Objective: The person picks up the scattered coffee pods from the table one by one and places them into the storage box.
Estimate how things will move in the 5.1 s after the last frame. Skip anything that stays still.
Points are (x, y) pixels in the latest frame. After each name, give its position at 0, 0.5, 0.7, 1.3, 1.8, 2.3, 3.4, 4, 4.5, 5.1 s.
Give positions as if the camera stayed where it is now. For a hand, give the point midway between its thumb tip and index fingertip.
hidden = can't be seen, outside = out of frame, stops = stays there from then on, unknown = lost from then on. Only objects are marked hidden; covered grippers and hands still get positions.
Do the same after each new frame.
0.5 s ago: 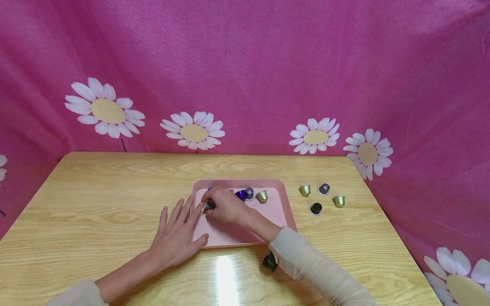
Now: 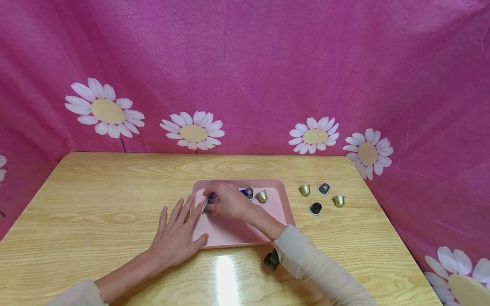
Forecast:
black coffee pod: (315, 208) (315, 208) (315, 208) (315, 208) (315, 208) (315, 208) (315, 207) (310, 199) (294, 195) (265, 193)
right hand: (212, 198) (230, 190) (240, 186) (274, 179) (306, 189) (313, 198) (312, 206) (308, 199) (293, 195) (265, 194)

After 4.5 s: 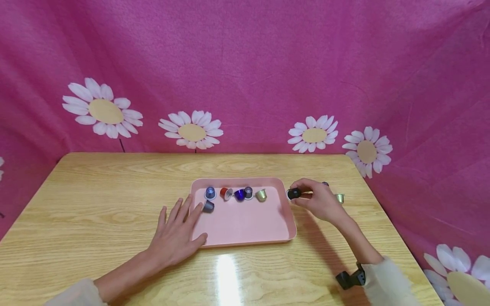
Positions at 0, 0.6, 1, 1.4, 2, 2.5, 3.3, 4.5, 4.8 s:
black coffee pod: (293, 194) (264, 192) (245, 200) (236, 202) (231, 205) (229, 207) stops
right hand: (292, 193) (264, 193) (248, 200) (238, 202) (232, 205) (230, 206) (229, 207) (234, 200) (247, 193)

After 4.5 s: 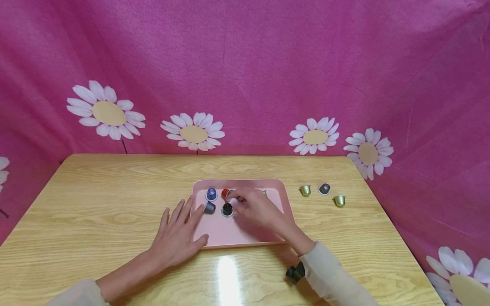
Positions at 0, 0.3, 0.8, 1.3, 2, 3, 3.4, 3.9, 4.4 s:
gold coffee pod: (305, 190) (305, 190) (305, 190) (305, 190) (305, 190) (304, 193) (305, 193) (299, 187) (285, 186)
right hand: (235, 201) (248, 194) (275, 188) (295, 185) (301, 187) (304, 191) (304, 190) (297, 186) (283, 186)

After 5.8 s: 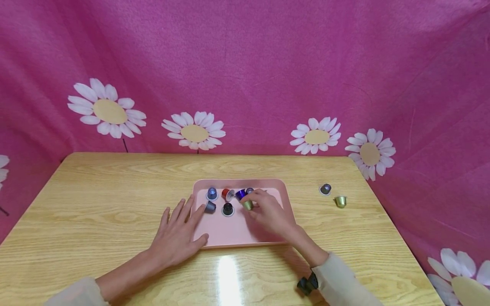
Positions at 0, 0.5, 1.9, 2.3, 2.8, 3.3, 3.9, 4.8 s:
right hand: (248, 205) (243, 207) (241, 206) (241, 206) (243, 206) (255, 196) (289, 185) (328, 189)

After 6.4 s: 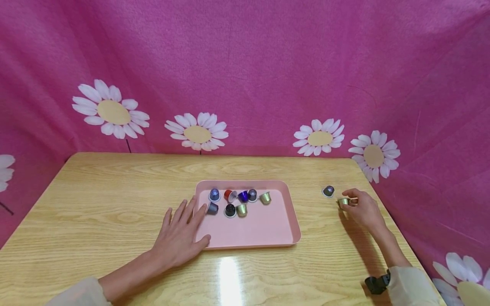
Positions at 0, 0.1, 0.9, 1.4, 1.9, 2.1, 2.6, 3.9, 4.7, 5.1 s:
gold coffee pod: (344, 202) (344, 202) (344, 202) (337, 196) (320, 193) (314, 195) (298, 195) (262, 207) (256, 210) (256, 210)
right hand: (341, 198) (341, 198) (341, 199) (334, 195) (318, 192) (312, 193) (296, 195) (262, 207) (256, 211) (256, 211)

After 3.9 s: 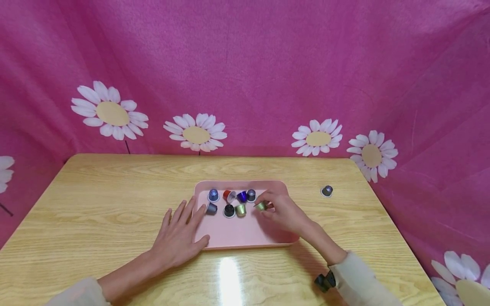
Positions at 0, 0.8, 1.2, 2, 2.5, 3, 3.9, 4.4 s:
right hand: (261, 207) (255, 211) (255, 211) (255, 212) (254, 212) (255, 211) (259, 205) (275, 191)

